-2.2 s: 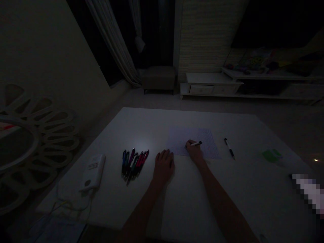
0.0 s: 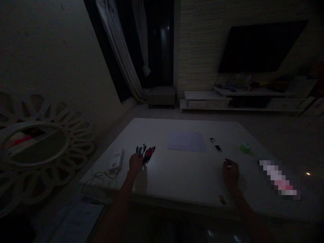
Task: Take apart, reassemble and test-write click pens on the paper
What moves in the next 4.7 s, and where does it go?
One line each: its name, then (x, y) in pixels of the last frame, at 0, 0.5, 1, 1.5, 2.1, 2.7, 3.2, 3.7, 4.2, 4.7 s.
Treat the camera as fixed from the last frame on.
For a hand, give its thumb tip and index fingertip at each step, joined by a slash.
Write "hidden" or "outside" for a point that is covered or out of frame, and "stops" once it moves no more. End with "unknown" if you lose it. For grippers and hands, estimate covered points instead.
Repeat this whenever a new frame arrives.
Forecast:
black and white click pen (barrel): (164, 158) (176, 160) (180, 165) stops
right hand: (225, 163)/(225, 160) (180, 166)/(178, 168) (187, 163)/(187, 171) (185, 164)/(187, 168) (185, 165)/(187, 168) (185, 165)/(187, 169) (186, 165)/(185, 167) stops

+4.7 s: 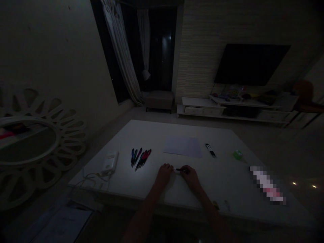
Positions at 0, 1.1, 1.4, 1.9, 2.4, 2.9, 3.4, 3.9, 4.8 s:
black pen grip section: (179, 169) (179, 169) (179, 169) (179, 168) (182, 167) (180, 169) (187, 163) (181, 164) (183, 165)
right hand: (180, 170)/(180, 169) (182, 169)/(181, 169) (182, 169)/(181, 169) (182, 169)/(181, 169) (185, 168)/(185, 166) (182, 170)/(181, 169) (190, 165)/(190, 163) (181, 167)/(180, 166) (187, 171)/(185, 171)

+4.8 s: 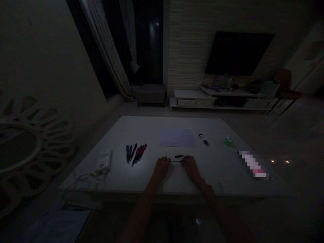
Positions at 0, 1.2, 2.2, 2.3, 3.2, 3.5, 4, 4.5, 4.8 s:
black and white click pen (barrel): (169, 161) (168, 168) (168, 168) (168, 168) (169, 163) (172, 163) (173, 164) (171, 162) (171, 162)
left hand: (167, 164)/(170, 163) (147, 171)/(149, 164) (154, 169)/(154, 162) (165, 169)/(164, 161) (167, 165)/(171, 161) (170, 167)/(173, 165) (172, 168)/(174, 166) (170, 164)/(170, 163) (170, 164)/(170, 163)
right hand: (182, 162)/(181, 162) (206, 180)/(205, 169) (198, 173)/(204, 164) (194, 171)/(199, 161) (184, 162)/(183, 162) (180, 163)/(179, 163) (179, 163)/(177, 160) (179, 158)/(177, 157) (180, 156)/(179, 156)

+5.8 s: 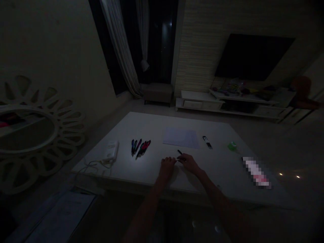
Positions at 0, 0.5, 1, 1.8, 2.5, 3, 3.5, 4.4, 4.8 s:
black pen grip section: (180, 152) (180, 153) (185, 157) (179, 160) stops
right hand: (179, 160)/(177, 160) (182, 156)/(183, 154) (189, 159)/(188, 159) (182, 161)/(181, 160) (180, 160)/(181, 165) stops

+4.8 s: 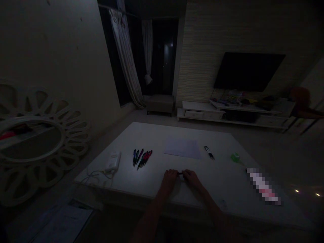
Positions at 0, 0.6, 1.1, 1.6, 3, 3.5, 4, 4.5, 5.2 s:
black and white click pen (barrel): (178, 173) (178, 173) (178, 173) (181, 170) (203, 162) (204, 160) (197, 150) (189, 140) (186, 143)
black pen grip section: (181, 173) (180, 173) (180, 173) (185, 169) (195, 168) (196, 167) (191, 156) (185, 144) (181, 145)
left hand: (176, 177)/(177, 175) (176, 176)/(178, 175) (175, 177)/(178, 175) (174, 174)/(177, 171) (174, 172)/(175, 168) (175, 174)/(177, 170) (175, 173)/(178, 172) (177, 157)/(179, 153) (179, 159)/(180, 155)

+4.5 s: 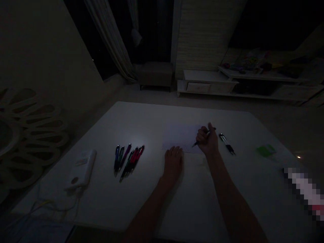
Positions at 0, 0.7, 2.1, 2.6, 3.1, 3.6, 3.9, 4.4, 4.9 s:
black and white click pen (barrel): (205, 136) (195, 137) (226, 139) (232, 144) (240, 151) stops
black pen grip section: (196, 144) (187, 138) hidden (235, 150) (243, 157) stops
red click pen: hidden (135, 159) (135, 159) (135, 159) (135, 159) (135, 156) (157, 163) (178, 179) (182, 178)
left hand: (181, 157)/(184, 150) (183, 159)/(184, 151) (181, 158)/(184, 152) (160, 192)/(164, 182) (118, 179)/(121, 176) (131, 171)/(133, 172) (154, 181)/(155, 183) (180, 193)/(187, 186) (177, 189)/(181, 186)
right hand: (208, 124)/(203, 132) (186, 136)/(184, 138) (218, 139)/(222, 134) (233, 147)/(231, 144) (247, 174)/(243, 167) (256, 194)/(249, 185) (220, 197)/(213, 188) (190, 198)/(186, 195) (193, 192)/(190, 196)

